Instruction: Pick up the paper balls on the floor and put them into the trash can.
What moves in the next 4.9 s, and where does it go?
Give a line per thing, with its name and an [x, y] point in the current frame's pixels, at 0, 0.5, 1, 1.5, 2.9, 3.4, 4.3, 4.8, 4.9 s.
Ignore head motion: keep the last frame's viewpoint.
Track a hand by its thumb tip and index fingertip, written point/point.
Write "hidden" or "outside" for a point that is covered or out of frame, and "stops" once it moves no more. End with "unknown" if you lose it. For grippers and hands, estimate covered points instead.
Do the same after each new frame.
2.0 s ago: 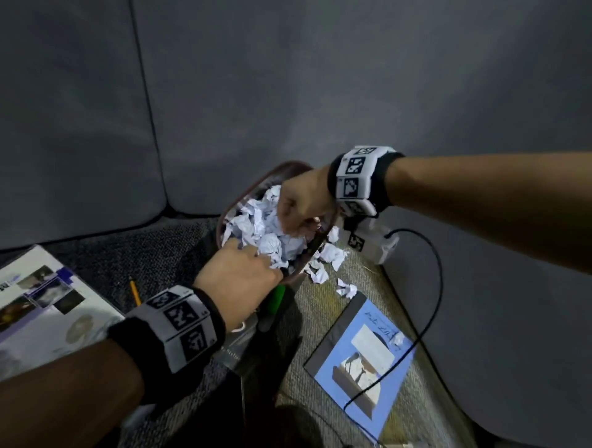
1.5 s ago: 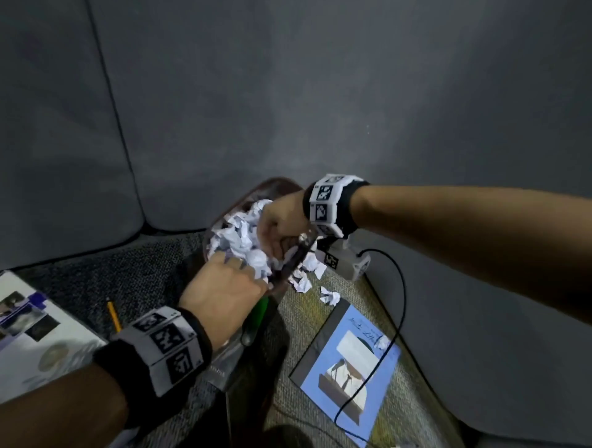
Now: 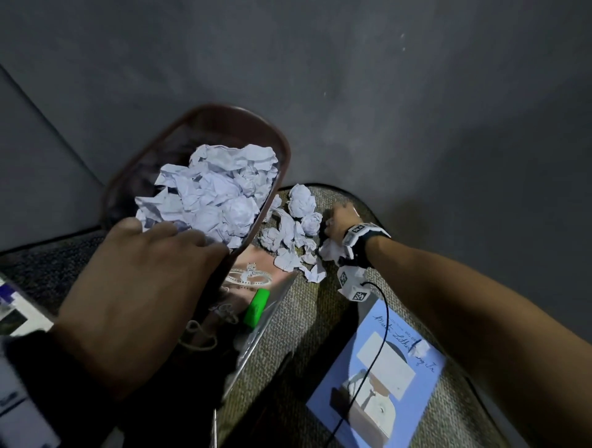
brown trash can: [199, 185] [198, 185] [211, 195] [207, 196] [172, 201] [186, 212] [183, 209] [189, 202] [190, 202]
crumpled paper piece: [331, 249] [349, 249] [347, 263] hidden hidden hidden hidden hidden hidden
left hand: [181, 296]/[202, 277] [175, 290]/[197, 283] [228, 299]/[250, 268] [195, 324]/[215, 294] [187, 281]/[206, 270] [195, 289]/[217, 277] [191, 287]/[215, 274] [185, 320]/[193, 315] [188, 316]/[198, 313]
right hand: [325, 230]/[332, 214] [349, 237]/[352, 224] [341, 266]/[344, 265] [344, 287]/[348, 284] [177, 224]/[194, 219] [183, 220]/[192, 225] [267, 129]/[260, 143] [360, 265]/[363, 261] [362, 263]/[367, 261]

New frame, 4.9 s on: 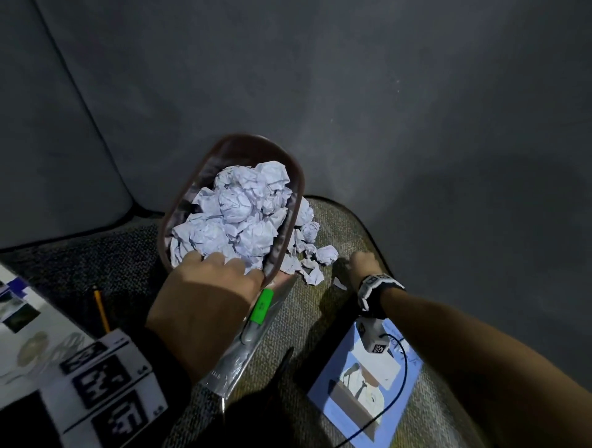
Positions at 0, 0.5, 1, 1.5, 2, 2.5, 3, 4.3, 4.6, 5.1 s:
brown trash can: [233, 209] [235, 208] [230, 207] [242, 206] [243, 209] [232, 207] [228, 204] [213, 211] [189, 199] [164, 187]
white paper ball: [327, 254] [335, 254] [347, 253] hidden hidden hidden hidden hidden hidden hidden
bunch of crumpled paper scraps: [304, 269] [304, 269] [304, 269] [304, 269] [304, 269] [289, 258] [292, 240] [148, 223] hidden hidden
left hand: [233, 302]/[233, 303] [225, 303]/[235, 296] [213, 334]/[230, 300] [222, 326]/[236, 309] [258, 287]/[262, 271] [241, 281]/[260, 266] [215, 324]/[233, 297] [230, 270]/[233, 268] [207, 253]/[222, 250] [178, 249]/[191, 239]
right hand: [353, 269]/[357, 268] [317, 281]/[315, 255] [354, 239]/[359, 244] [339, 259]/[345, 260] [338, 283]/[339, 284] [295, 245]/[305, 243] [291, 254]/[294, 243] [202, 239]/[182, 195] [204, 227]/[213, 178] [260, 143]/[283, 150]

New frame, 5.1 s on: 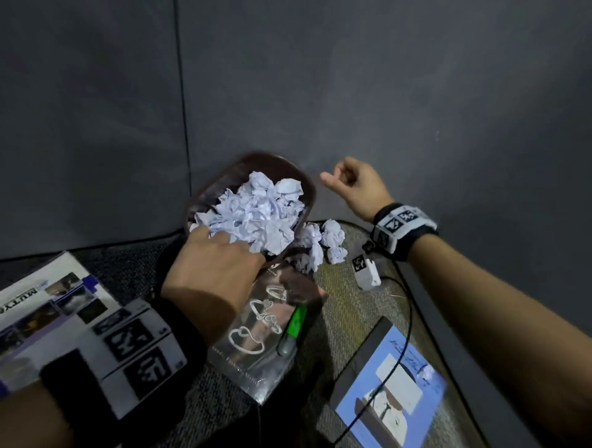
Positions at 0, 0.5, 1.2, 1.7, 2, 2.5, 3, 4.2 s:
brown trash can: [250, 211] [233, 213] [227, 214] [215, 218] [207, 224] [191, 238] [183, 233] [188, 238]
handful of white paper balls: [328, 238] [306, 229] [310, 230] [318, 213] [262, 152] [205, 220] [199, 186] hidden
left hand: [258, 262]/[264, 255] [221, 291]/[219, 297] [206, 288]/[211, 297] [185, 303]/[197, 308] [199, 290]/[219, 277] [192, 299]/[209, 292] [165, 282]/[182, 273] [126, 248]/[131, 257]
right hand: [319, 177]/[335, 183] [286, 228]/[323, 218] [303, 238]/[317, 230] [307, 220]/[319, 205] [245, 168]/[256, 169] [196, 235]/[217, 233] [171, 181]/[203, 172] [176, 246]/[194, 207]

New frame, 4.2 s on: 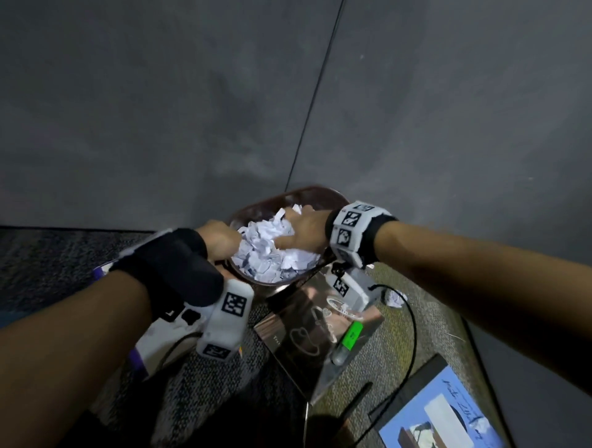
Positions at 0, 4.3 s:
brown trash can: [282, 240] [260, 230]
left hand: [239, 239]/[237, 247] [217, 208]/[198, 229]
right hand: [273, 245]/[287, 215] [348, 227]/[357, 230]

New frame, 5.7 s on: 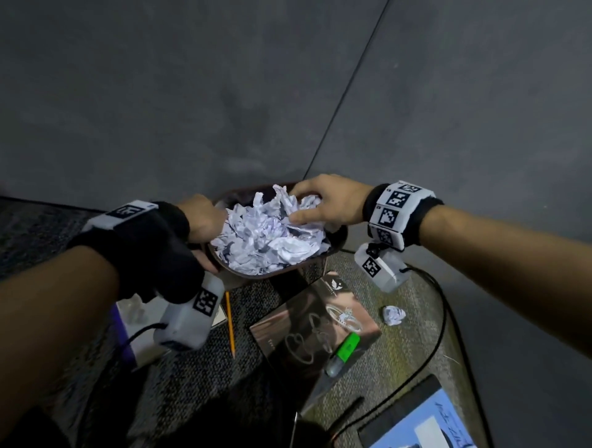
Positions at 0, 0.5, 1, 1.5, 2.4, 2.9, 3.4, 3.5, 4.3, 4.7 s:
brown trash can: [276, 233] [277, 234] [268, 231] [259, 228] [281, 232] [268, 233] [263, 233] [260, 232] [203, 188] [132, 210]
round white paper ball: [394, 315] [394, 315] [391, 309] [387, 234] hidden hidden hidden hidden hidden hidden
right hand: [287, 217]/[289, 200] [313, 210]/[298, 205] [387, 316]/[385, 299] [381, 231]/[381, 236] [307, 193]/[294, 194] [281, 245]/[272, 254] [259, 222]/[259, 226] [272, 218]/[262, 228] [224, 197]/[219, 165] [168, 224]/[162, 204]

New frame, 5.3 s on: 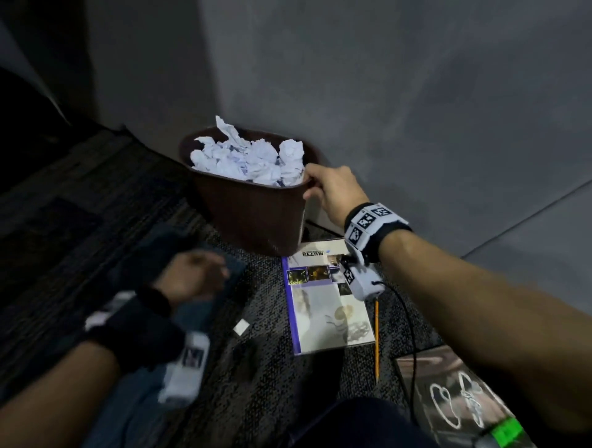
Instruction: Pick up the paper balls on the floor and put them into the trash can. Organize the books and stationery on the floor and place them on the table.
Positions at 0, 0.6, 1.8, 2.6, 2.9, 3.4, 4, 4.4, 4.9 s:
white book with purple spine: [327, 296] [327, 296] [406, 311] [456, 332] [473, 326] [442, 372] [466, 379] [450, 378] hidden
glossy jewelry catalog: [455, 397] [455, 397] [472, 391] outside [507, 374] [506, 378] [526, 394] [504, 393] [475, 379]
left hand: [215, 263]/[223, 265] [245, 292]/[252, 295] [396, 318]/[390, 287] [455, 330]/[459, 315] [477, 322]/[487, 337] [497, 380]/[501, 358] [521, 397]/[525, 372] [496, 390]/[513, 381] [477, 386]/[495, 332]
right hand: [313, 196]/[299, 190] [307, 186]/[298, 167] [463, 414]/[480, 436] outside [543, 413]/[547, 395] outside outside outside outside

